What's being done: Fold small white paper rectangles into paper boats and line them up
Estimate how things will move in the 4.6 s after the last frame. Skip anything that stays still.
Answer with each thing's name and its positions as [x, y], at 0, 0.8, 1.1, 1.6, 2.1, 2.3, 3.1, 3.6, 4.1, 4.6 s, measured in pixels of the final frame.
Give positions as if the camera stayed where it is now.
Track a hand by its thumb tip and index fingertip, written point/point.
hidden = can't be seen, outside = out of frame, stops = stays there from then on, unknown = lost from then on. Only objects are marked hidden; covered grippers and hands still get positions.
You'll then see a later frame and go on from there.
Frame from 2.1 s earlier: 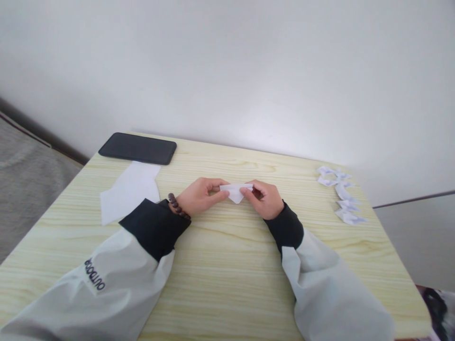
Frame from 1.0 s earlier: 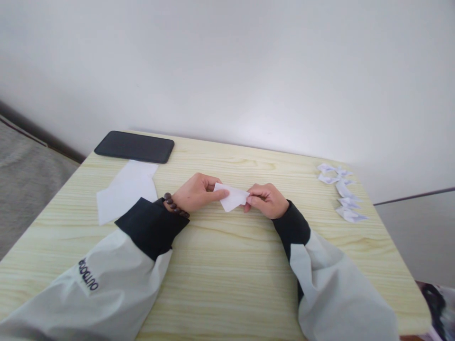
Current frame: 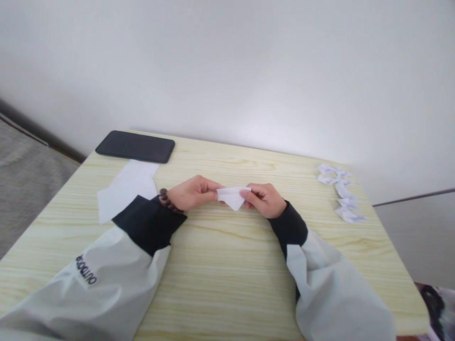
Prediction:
small folded white paper: [234, 196] [232, 200] [232, 198] [232, 194] [236, 183] stops
left hand: [220, 199]/[229, 204] [227, 196]/[229, 200] [223, 195]/[229, 200] [229, 193]/[231, 193] [224, 180]/[228, 179] [224, 184]/[229, 185] [226, 186]/[228, 184] stops
right hand: [242, 194]/[247, 206] [238, 199]/[241, 209] [242, 200]/[240, 211] [241, 196]/[238, 201] [246, 186]/[241, 184] [245, 188]/[240, 189] [243, 186]/[236, 183] [243, 186]/[236, 184] [244, 190]/[229, 193] [229, 189]/[236, 177]

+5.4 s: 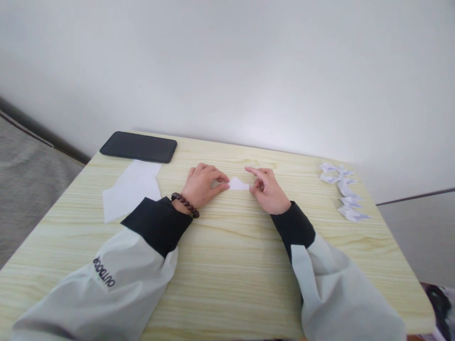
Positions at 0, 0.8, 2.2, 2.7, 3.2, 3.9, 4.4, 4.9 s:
left hand: [228, 185]/[227, 182] [226, 186]/[233, 188] [215, 184]/[219, 184] [226, 188]/[228, 177] [227, 185]/[228, 184] [230, 186]/[237, 179] [232, 187]/[234, 186] [233, 193]/[235, 185]
right hand: [255, 188]/[245, 169] [246, 186]/[237, 184] [247, 185]/[238, 184] [240, 187]/[238, 182] [239, 189]/[240, 187] [244, 187]/[242, 178] [244, 188]/[238, 187] [246, 186]/[244, 194]

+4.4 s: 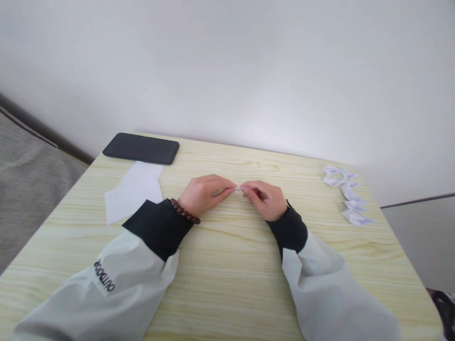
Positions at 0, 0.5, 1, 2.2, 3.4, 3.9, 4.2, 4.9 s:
left hand: [234, 190]/[236, 188] [235, 195]/[237, 188] [235, 193]/[235, 192] [232, 194]/[234, 196] [226, 189]/[229, 191] [233, 194]/[235, 186] [235, 191]/[236, 179] [233, 193]/[235, 182]
right hand: [246, 191]/[240, 190] [248, 189]/[246, 197] [244, 193]/[239, 193] [241, 197]/[238, 199] [250, 187]/[246, 189] [247, 190]/[242, 192] [247, 191]/[243, 191] [244, 193]/[241, 196]

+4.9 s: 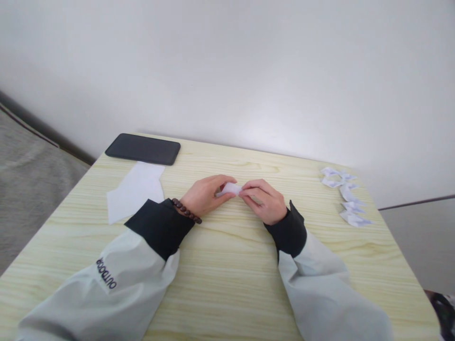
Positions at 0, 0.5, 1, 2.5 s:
left hand: [233, 193]/[235, 182] [234, 189]/[233, 189] [235, 189]/[233, 189] [235, 192]/[238, 193]

